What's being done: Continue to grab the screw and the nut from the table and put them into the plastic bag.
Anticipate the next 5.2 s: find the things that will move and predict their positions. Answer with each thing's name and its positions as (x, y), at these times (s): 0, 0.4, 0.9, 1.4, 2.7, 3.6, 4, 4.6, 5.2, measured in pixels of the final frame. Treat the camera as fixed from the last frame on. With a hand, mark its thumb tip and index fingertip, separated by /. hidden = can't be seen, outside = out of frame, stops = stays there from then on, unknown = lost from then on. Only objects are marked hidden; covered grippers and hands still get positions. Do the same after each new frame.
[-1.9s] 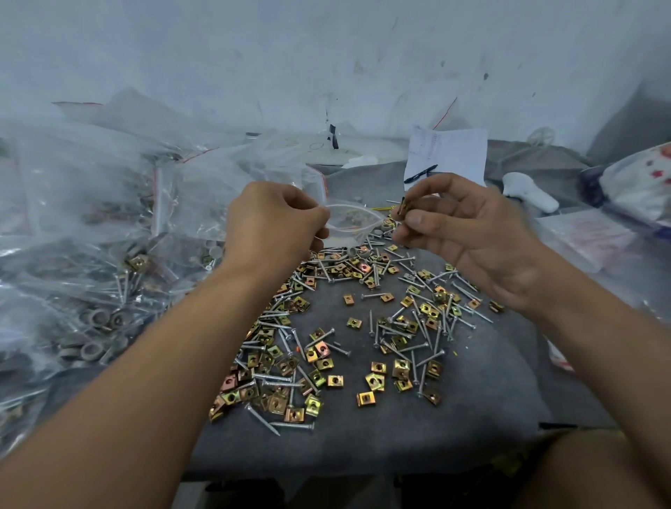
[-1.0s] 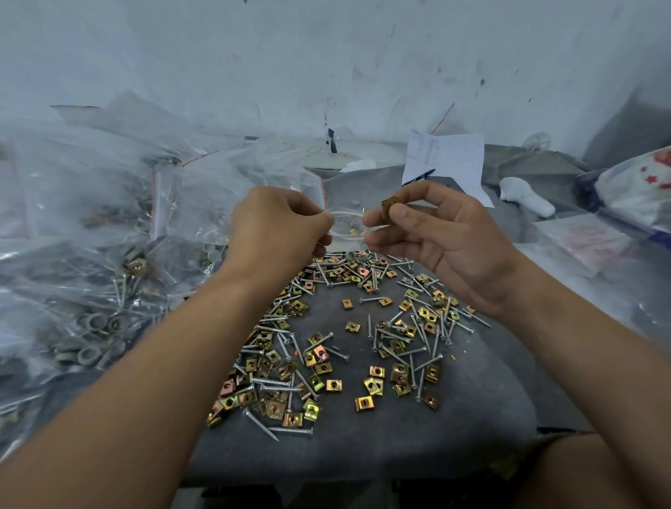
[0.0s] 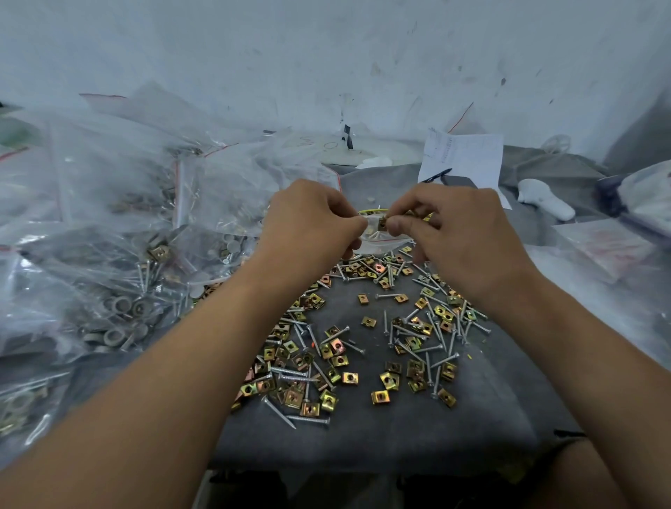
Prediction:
clear zip bag with red stripe: (375, 235) (377, 236) (372, 236) (357, 230) stops
left hand: (355, 220)/(358, 230) (356, 221)/(356, 233) (346, 215)/(346, 226) (325, 204)/(331, 217) stops
right hand: (393, 220)/(391, 218) (370, 218)/(394, 204) (385, 203)/(389, 194) (399, 304)/(393, 296) (432, 282)/(426, 250) (426, 307)/(412, 288) (387, 294)/(379, 276) (364, 307)/(366, 295) (372, 298)/(357, 277)

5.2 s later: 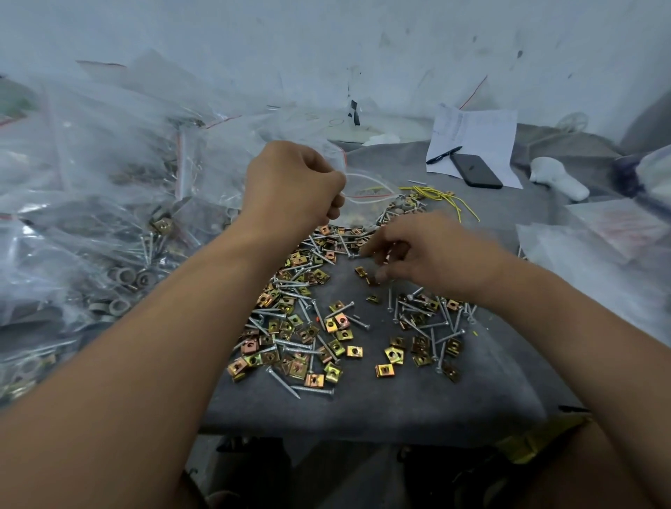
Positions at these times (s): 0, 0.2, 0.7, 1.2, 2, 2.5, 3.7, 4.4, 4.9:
brass clip nut: (361, 272) (366, 276) (394, 173) (377, 190) hidden hidden hidden hidden hidden
bunch of silver screws: hidden hidden hidden hidden (451, 264) (436, 292) (374, 301) stops
left hand: (331, 180)/(335, 192) (331, 180)/(335, 191) (341, 183)/(345, 193) (351, 185)/(354, 197) (327, 176)/(332, 186) stops
right hand: (377, 274)/(363, 253) (368, 281)/(351, 271) (390, 190)/(400, 171) (374, 199)/(378, 181) (418, 302)/(408, 284) (411, 311)/(418, 306) (383, 302)/(376, 292) (379, 305)/(373, 287) (377, 306)/(365, 289)

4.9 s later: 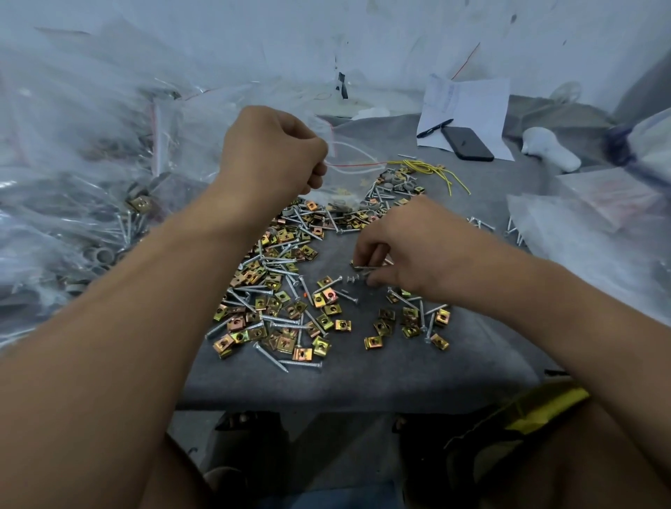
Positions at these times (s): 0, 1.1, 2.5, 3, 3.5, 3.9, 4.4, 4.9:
clear zip bag with red stripe: (348, 178) (350, 181) (341, 180) (347, 182) (344, 182) (343, 187) (322, 159) (324, 167)
silver screw: hidden hidden (341, 223) (352, 166) (354, 167) hidden hidden hidden
left hand: (312, 148)/(317, 158) (319, 148)/(325, 158) (315, 151)/(321, 160) (321, 150)/(327, 158) (325, 146)/(331, 157) (328, 146)/(335, 158) (295, 117)/(303, 125) (293, 125)/(302, 133)
right hand: (366, 280)/(354, 264) (347, 142)/(355, 128) (356, 220)/(347, 215) (370, 162)/(363, 160) (372, 165)/(370, 159) (353, 163)/(345, 147) (450, 166)/(440, 166) (409, 187)/(406, 180)

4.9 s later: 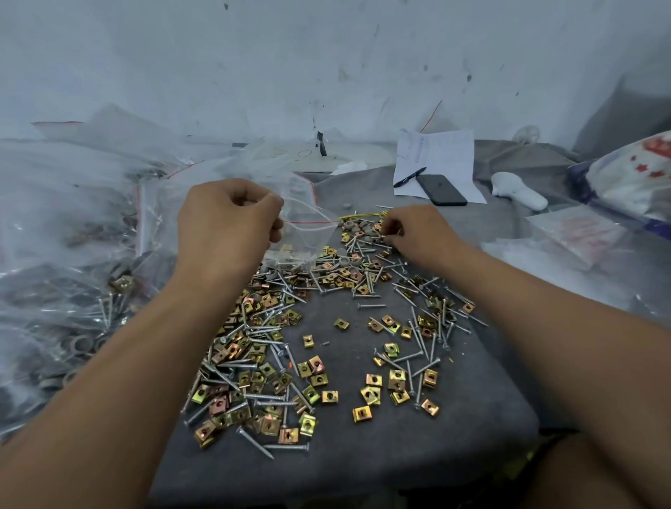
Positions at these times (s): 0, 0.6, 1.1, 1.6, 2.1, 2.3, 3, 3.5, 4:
right hand: (389, 239)/(385, 232) (378, 230)/(374, 228) (389, 231)/(391, 229) (403, 205)/(392, 201) (367, 237)/(372, 236) (379, 226)/(391, 240) (384, 202)/(365, 207) (369, 225)/(381, 229) (375, 227)/(398, 237)

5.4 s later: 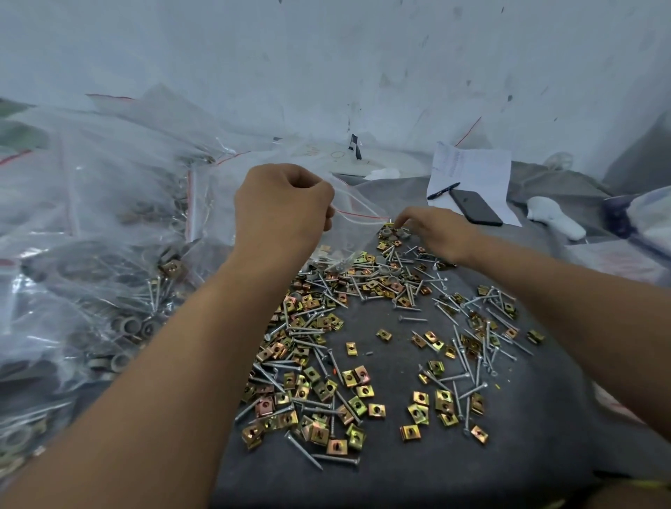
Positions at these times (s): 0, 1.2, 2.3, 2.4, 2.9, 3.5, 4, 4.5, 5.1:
clear zip bag with red stripe: (350, 231) (377, 243) (396, 261) (392, 261) (374, 267) (364, 264) (368, 273) (373, 271) (365, 260)
left hand: (317, 192)/(330, 197) (351, 206)/(363, 218) (376, 220)/(385, 231) (376, 220)/(382, 231) (375, 209)/(382, 218) (359, 204)/(363, 215) (367, 210)/(372, 223) (379, 215)/(376, 230) (374, 211)/(378, 219)
right hand: (409, 225)/(399, 226) (414, 183)/(417, 208) (420, 201)/(393, 194) (412, 201)/(386, 191) (402, 196)/(376, 171) (378, 230)/(359, 167) (401, 245)/(354, 164) (386, 242)/(349, 159) (388, 231)/(398, 251)

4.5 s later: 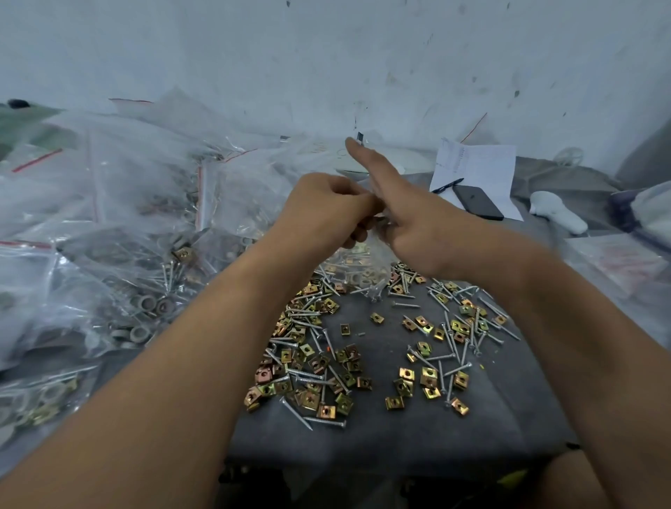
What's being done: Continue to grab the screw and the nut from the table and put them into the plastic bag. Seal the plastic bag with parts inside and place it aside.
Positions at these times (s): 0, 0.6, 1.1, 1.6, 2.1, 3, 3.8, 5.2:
clear zip bag with red stripe: (365, 257) (358, 248) (372, 232) (367, 220) (394, 214) (326, 190) (344, 190) (382, 221)
left hand: (371, 205)/(368, 220) (366, 202)/(370, 209) (358, 179)/(362, 190) (355, 171)/(361, 178) (356, 161)/(353, 177) (289, 115)/(301, 139) (299, 130)/(306, 155) (362, 169)/(362, 170)
right hand: (378, 231)/(343, 154) (379, 220)/(389, 239) (400, 170)/(415, 185) (407, 201)/(413, 194) (437, 164)/(432, 170) (348, 227)/(323, 245) (376, 214)/(363, 233) (428, 182)/(423, 178)

